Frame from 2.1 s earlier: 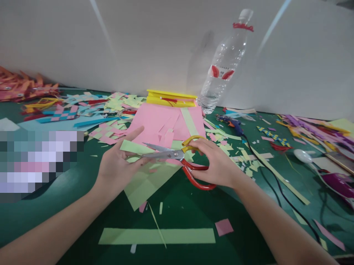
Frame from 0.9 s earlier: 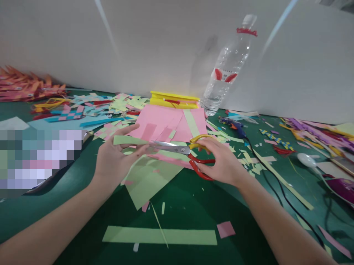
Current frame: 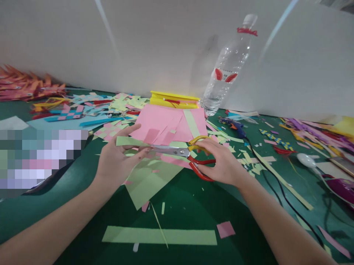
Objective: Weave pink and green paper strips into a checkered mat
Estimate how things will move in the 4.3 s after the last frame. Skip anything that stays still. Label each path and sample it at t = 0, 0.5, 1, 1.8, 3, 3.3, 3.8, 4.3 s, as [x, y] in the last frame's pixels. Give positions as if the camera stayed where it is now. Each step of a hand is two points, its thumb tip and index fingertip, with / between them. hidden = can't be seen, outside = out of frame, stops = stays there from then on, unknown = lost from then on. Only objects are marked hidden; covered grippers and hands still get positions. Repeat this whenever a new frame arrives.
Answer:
scissors with red and yellow handles: [187, 152] [186, 152] [187, 153] [187, 152] [202, 140] stops
pink and green woven paper mat: [151, 145] [152, 146] [152, 145] [152, 147] hidden [158, 153] [167, 160] [164, 167]
right hand: [195, 163]/[193, 149] [193, 163]/[192, 150] [194, 164]/[192, 149] [196, 162]/[192, 150] [206, 148]/[208, 142] [207, 149]/[212, 142] [180, 165]/[179, 154] [167, 155]/[168, 159]

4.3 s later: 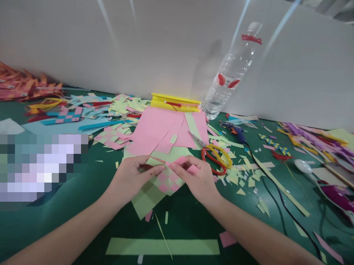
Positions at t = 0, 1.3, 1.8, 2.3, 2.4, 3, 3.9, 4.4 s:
pink and green woven paper mat: [168, 177] [161, 167] [167, 171] [165, 176] [165, 178] [165, 185] [166, 193] [166, 187]
left hand: [166, 166]/[166, 166] [145, 151]/[147, 151] [166, 177]/[167, 159] [167, 178]/[165, 167] [168, 174]/[165, 169] [171, 170]/[169, 165] [169, 175]/[169, 177] [172, 175]/[168, 171]
right hand: [172, 165]/[173, 168] [174, 198]/[170, 164] [178, 164]/[178, 168] [174, 170]/[173, 169] [173, 172]/[172, 172] [173, 176]/[170, 173] [171, 181]/[168, 185] [175, 175]/[173, 179]

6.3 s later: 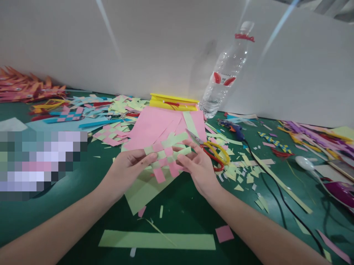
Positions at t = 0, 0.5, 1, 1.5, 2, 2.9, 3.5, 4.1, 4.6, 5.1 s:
left hand: [159, 155]/[152, 169] [156, 150]/[157, 147] [155, 153]/[151, 147] [162, 161]/[155, 148] [162, 159]/[158, 168] [144, 142]/[152, 145] [159, 155]/[153, 160] [165, 166]/[163, 162] [161, 158]/[160, 160] [160, 158]/[161, 156]
right hand: [178, 154]/[182, 142] [177, 156]/[178, 153] [176, 156]/[180, 148] [180, 153]/[185, 146] [182, 153]/[182, 147] [181, 153]/[179, 151] [182, 150]/[178, 150] [180, 151]/[181, 155] [182, 150]/[178, 146] [174, 160]/[175, 159]

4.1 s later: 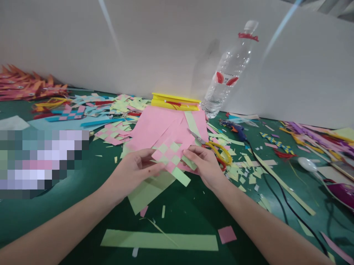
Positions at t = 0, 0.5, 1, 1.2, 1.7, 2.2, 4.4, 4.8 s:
pink and green woven paper mat: [170, 155] [170, 152] [167, 152] [168, 152] [165, 148] [161, 148] [166, 157] [165, 157]
left hand: [167, 165]/[166, 161] [164, 158]/[162, 160] [163, 157]/[163, 156] [164, 157]/[164, 157] [156, 148]/[155, 151] [151, 143]/[148, 147] unknown
right hand: [182, 151]/[183, 155] [185, 150]/[181, 146] [177, 160]/[177, 158] [177, 159]/[177, 159] [179, 157]/[177, 157] [182, 153]/[181, 161] [180, 160]/[190, 170] [179, 161]/[190, 171]

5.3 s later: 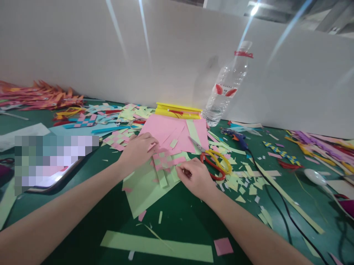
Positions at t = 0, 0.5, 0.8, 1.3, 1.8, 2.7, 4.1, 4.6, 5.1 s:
scissors with red and yellow handles: [205, 152] [205, 152] [205, 152] [205, 152] [204, 151] [197, 151] [194, 154] [194, 157] [191, 159]
pink and green woven paper mat: [165, 163] [164, 162] [165, 164] [161, 159] [157, 160] hidden [150, 148] [145, 143] [151, 148]
left hand: [156, 145]/[158, 148] [160, 166]/[159, 155] [159, 164]/[159, 157] [157, 152]/[154, 153] [156, 154]/[155, 151] unknown
right hand: [178, 168]/[187, 178] [177, 168]/[185, 179] [184, 161]/[183, 156] [213, 146]/[215, 141] [207, 162]/[214, 163] [194, 170]/[197, 155] [195, 169]/[193, 161] [198, 169]/[196, 158] [194, 172]/[191, 162]

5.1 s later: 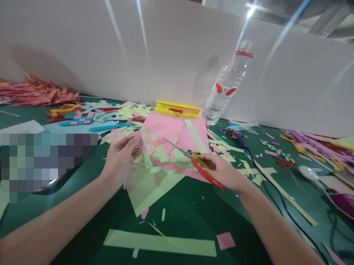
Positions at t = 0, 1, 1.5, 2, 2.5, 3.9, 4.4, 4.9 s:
scissors with red and yellow handles: [192, 157] [201, 149] [201, 148] [202, 147] [204, 144] [191, 154] stops
pink and green woven paper mat: [152, 146] [144, 152] [144, 152] [148, 152] [145, 152] [148, 144] [151, 147] [150, 147]
left hand: [141, 136]/[139, 137] [124, 140]/[118, 133] [127, 138]/[123, 129] [152, 153]/[149, 144] [147, 152]/[143, 140] [143, 138]/[137, 139] [147, 142]/[140, 143] [147, 142]/[139, 144]
right hand: [196, 169]/[192, 160] [203, 161]/[201, 150] [203, 161]/[201, 149] [206, 158]/[203, 149] [204, 155]/[205, 146] [196, 167]/[192, 152] [195, 167]/[189, 159] [195, 168]/[191, 159]

